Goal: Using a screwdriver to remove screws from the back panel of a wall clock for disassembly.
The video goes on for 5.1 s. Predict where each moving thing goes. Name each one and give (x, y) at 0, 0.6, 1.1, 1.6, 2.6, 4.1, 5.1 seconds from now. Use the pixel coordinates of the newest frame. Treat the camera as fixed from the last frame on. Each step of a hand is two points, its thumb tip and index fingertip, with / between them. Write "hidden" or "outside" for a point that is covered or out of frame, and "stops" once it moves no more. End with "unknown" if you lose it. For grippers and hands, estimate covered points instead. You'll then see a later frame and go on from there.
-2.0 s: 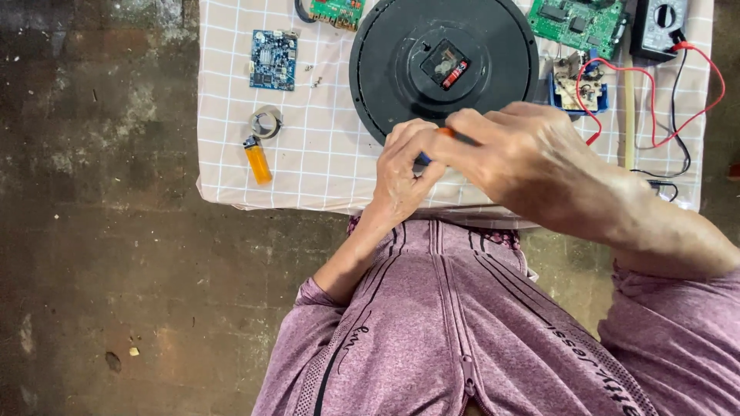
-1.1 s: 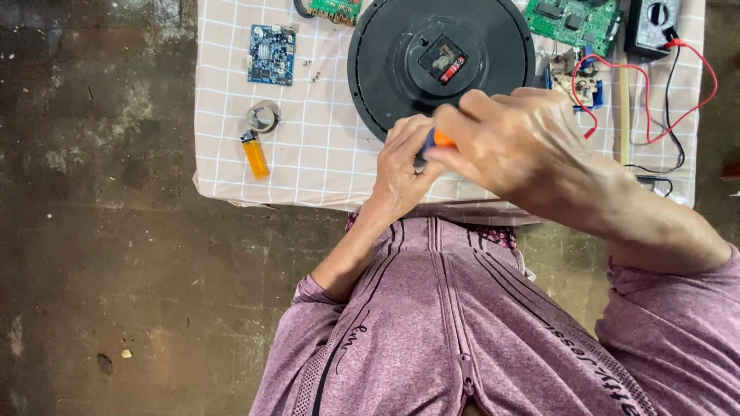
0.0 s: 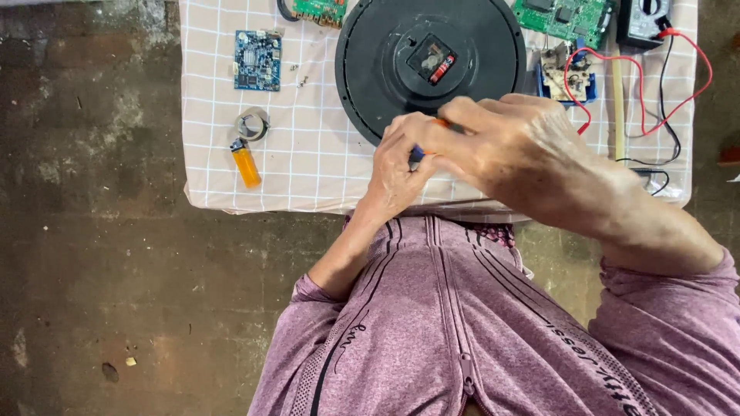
orange and blue screwdriver: (421, 147) (424, 143) (419, 146) (421, 144) (409, 150) (427, 140) (425, 131)
left hand: (440, 151)/(437, 128) (437, 151)/(437, 134) (429, 150)/(433, 131) (432, 150)/(430, 129) (424, 149)/(422, 128) (442, 149)/(441, 128) (433, 142)/(427, 121)
right hand: (429, 143)/(407, 125) (445, 126)/(430, 138) (407, 157)/(444, 139) (415, 153)/(439, 134) (393, 160)/(431, 142) (437, 133)/(411, 109) (420, 137)/(421, 98)

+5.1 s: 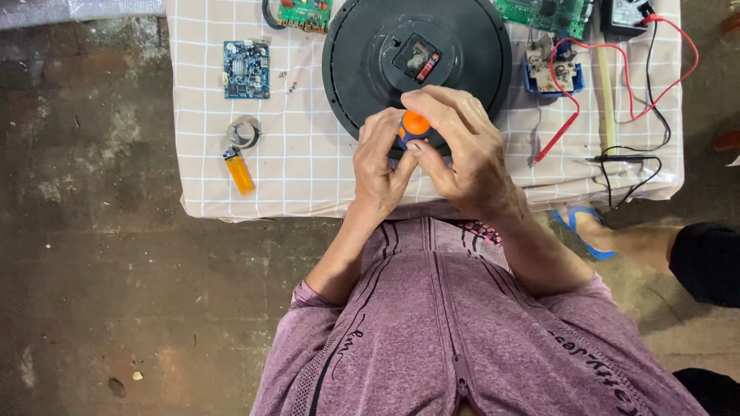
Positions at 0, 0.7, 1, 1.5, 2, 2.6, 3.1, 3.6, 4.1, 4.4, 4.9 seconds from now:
orange and blue screwdriver: (413, 129) (396, 133) (392, 136) (398, 142) (405, 143) (413, 144) (399, 152) (387, 150) (408, 136) (397, 150) (398, 131)
left hand: (423, 141)/(415, 120) (413, 138)/(409, 127) (411, 143)/(404, 133) (400, 137)/(416, 127) (411, 144)/(413, 130) (422, 150)/(415, 134) (408, 147)/(409, 142) (397, 142)/(403, 144) (405, 160)/(411, 128) (416, 153)/(412, 134) (413, 145)/(411, 141)
right hand: (407, 136)/(406, 97) (387, 131)/(378, 104) (389, 137)/(377, 109) (383, 149)/(381, 120) (352, 143)/(340, 137) (443, 140)/(413, 145) (413, 113)/(409, 115) (376, 145)/(418, 140) (420, 120)/(412, 129) (394, 140)/(415, 125) (406, 138)/(406, 138)

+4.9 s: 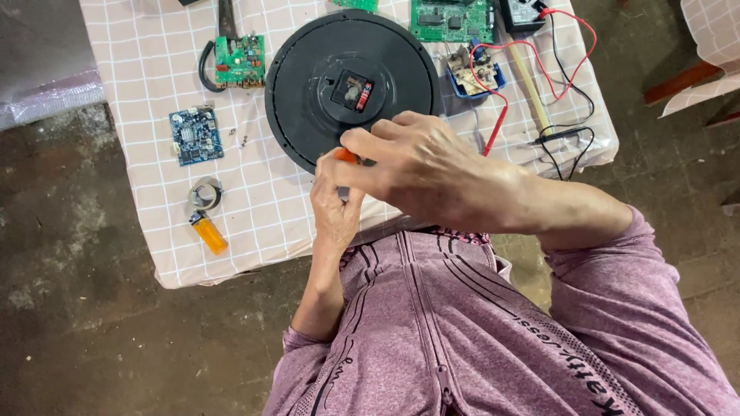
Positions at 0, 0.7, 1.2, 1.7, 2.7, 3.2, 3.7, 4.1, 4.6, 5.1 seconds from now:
orange and blue screwdriver: (343, 163) (347, 186) (343, 174) (345, 161) (353, 164) (353, 170) (353, 162) (356, 158) (351, 173) (348, 166)
left hand: (363, 172)/(362, 168) (372, 178)/(365, 184) (365, 178)/(361, 164) (362, 183)/(358, 160) (371, 177)/(361, 153) (374, 177)/(366, 158) (374, 169)/(365, 159) (371, 171)/(366, 158) (373, 178)/(365, 162) (347, 210)/(329, 179)
right hand: (349, 169)/(349, 168) (339, 167)/(354, 159) (339, 172)/(343, 151) (350, 169)/(346, 162) (360, 172)/(359, 170) (352, 169)/(362, 155) (355, 175)/(358, 168) (354, 171)/(362, 165) (347, 175)/(356, 159) (351, 167)/(344, 148)

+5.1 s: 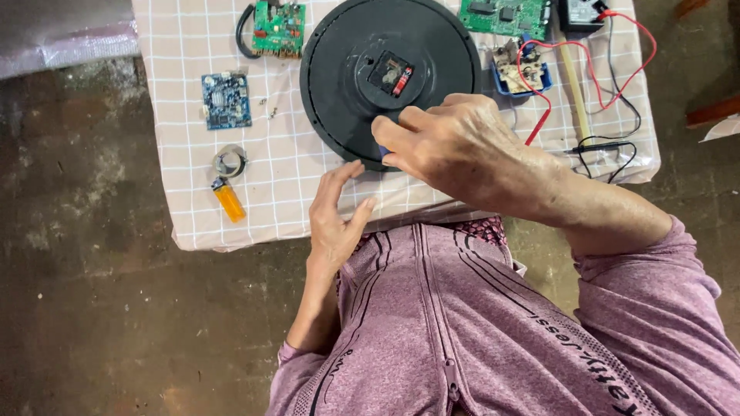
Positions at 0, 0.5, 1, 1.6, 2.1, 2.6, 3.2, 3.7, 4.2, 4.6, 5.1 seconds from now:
orange and blue screwdriver: (384, 151) (371, 162) (382, 167) (388, 164) (400, 165) (390, 174) (383, 174) (400, 154) (389, 164) (381, 165) (379, 164)
left hand: (372, 196)/(358, 162) (393, 161)/(380, 140) (398, 163)/(392, 141) (403, 172)/(398, 138) (407, 181)/(405, 151) (401, 167)/(399, 147) (393, 161)/(382, 150) (399, 158)/(401, 150) (409, 160)/(406, 158) (404, 163)/(401, 155) (402, 162)/(398, 153)
right hand: (386, 152)/(382, 132) (361, 166)/(379, 146) (384, 171)/(389, 151) (389, 161)/(406, 152) (401, 159)/(403, 167) (387, 181)/(408, 164) (381, 185)/(388, 156) (397, 162)/(408, 158) (576, 105)/(574, 66) (589, 111)/(653, 88) (589, 103)/(652, 80)

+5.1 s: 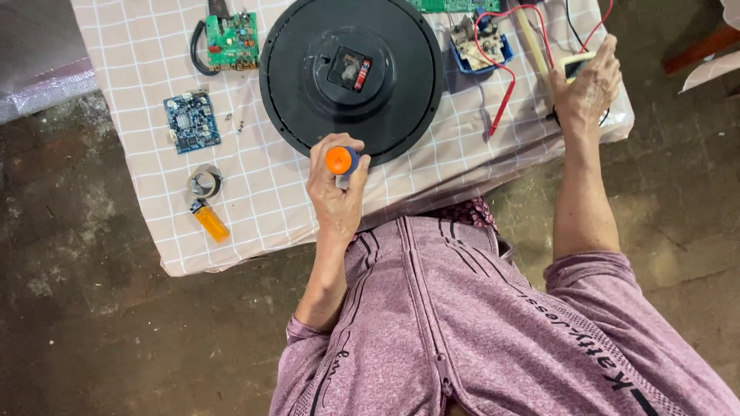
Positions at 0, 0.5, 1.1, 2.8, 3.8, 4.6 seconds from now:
orange and blue screwdriver: (341, 162) (342, 164) (345, 169) (353, 171) hidden (357, 152)
pale yellow digital timer: (575, 67) (570, 66) (569, 69) outside outside hidden
left hand: (364, 156)/(359, 149) (364, 158)/(360, 150) (367, 160)/(363, 152) (376, 153)/(369, 142) (378, 150)/(383, 142) (380, 159)/(371, 145)
right hand: (555, 67)/(612, 35) (550, 68)/(608, 33) (549, 77)/(597, 35) outside (363, 150)/(322, 166) (349, 176)/(353, 163)

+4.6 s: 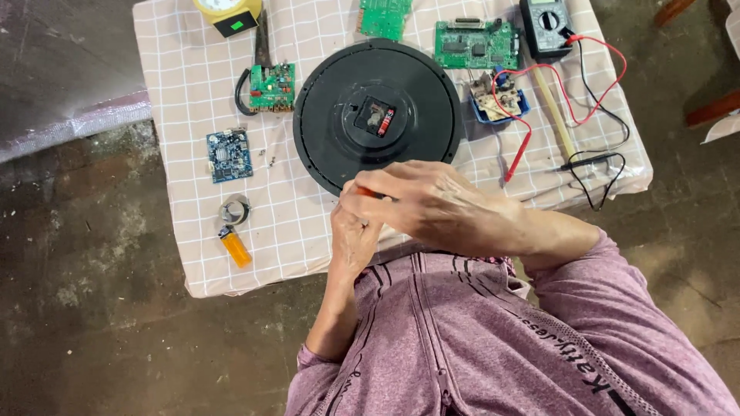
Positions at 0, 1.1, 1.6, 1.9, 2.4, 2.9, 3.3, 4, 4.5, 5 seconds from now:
orange and blue screwdriver: (365, 194) (375, 195) (375, 201) (370, 196) (363, 186) (369, 191) (362, 209) (362, 192) (369, 180) (363, 202)
right hand: (354, 218)/(359, 206) (369, 208)/(376, 203) (379, 199)/(378, 209) (355, 195)/(359, 195) (359, 182)/(349, 191) (360, 205)/(361, 195) (342, 217)/(359, 216) (352, 208)/(365, 205) (348, 210)/(355, 186) (356, 190)/(344, 182)

